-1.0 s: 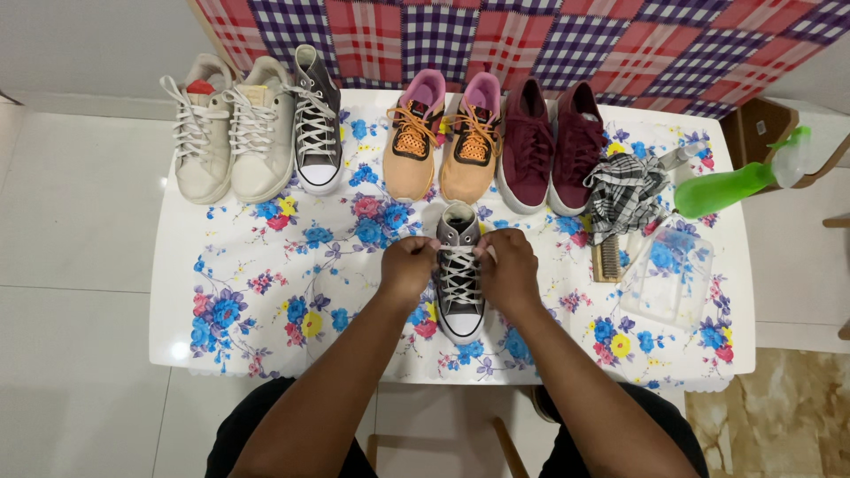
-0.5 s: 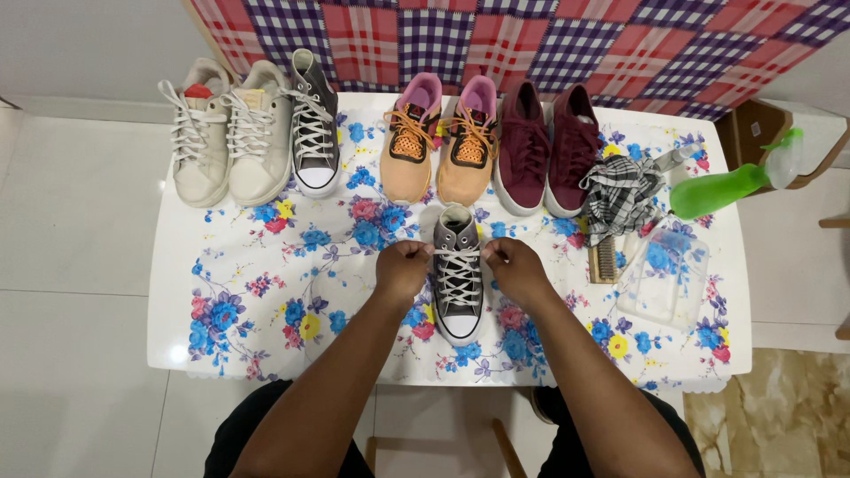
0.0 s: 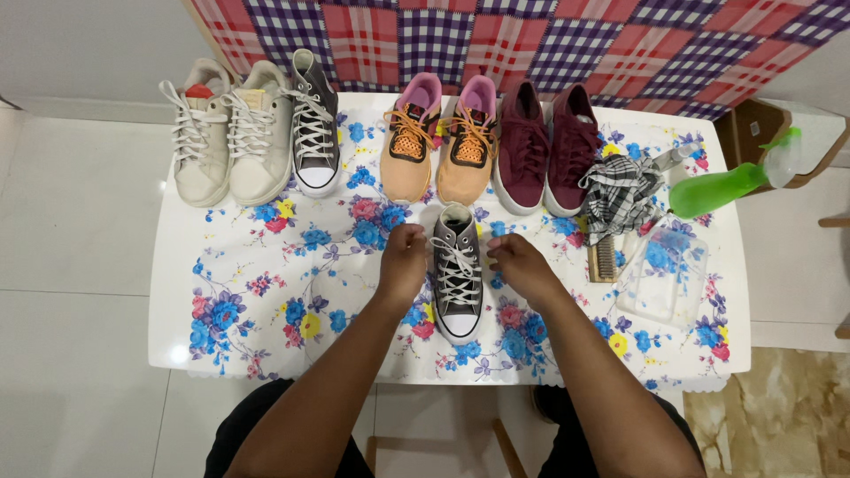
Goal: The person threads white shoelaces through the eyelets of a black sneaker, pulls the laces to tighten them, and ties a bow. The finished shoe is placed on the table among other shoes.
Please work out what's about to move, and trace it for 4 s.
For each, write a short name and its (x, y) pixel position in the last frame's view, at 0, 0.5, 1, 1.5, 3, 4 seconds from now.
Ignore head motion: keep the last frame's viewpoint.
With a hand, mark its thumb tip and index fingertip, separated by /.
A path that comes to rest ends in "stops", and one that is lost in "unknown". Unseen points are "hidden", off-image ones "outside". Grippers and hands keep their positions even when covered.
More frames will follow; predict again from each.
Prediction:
black high-top sneaker with white laces: (457, 278) (462, 257) (451, 254) (358, 146) (349, 119) (358, 132)
left hand: (418, 234)/(422, 230) (470, 284)/(443, 252) (418, 309)/(410, 290) (368, 280)/(373, 270) (376, 283)/(379, 276) (378, 289)/(383, 275)
right hand: (498, 248)/(491, 248) (435, 320)/(472, 281) (428, 312)/(465, 254) (335, 205)/(385, 154) (338, 148)/(383, 127) (338, 194)/(388, 149)

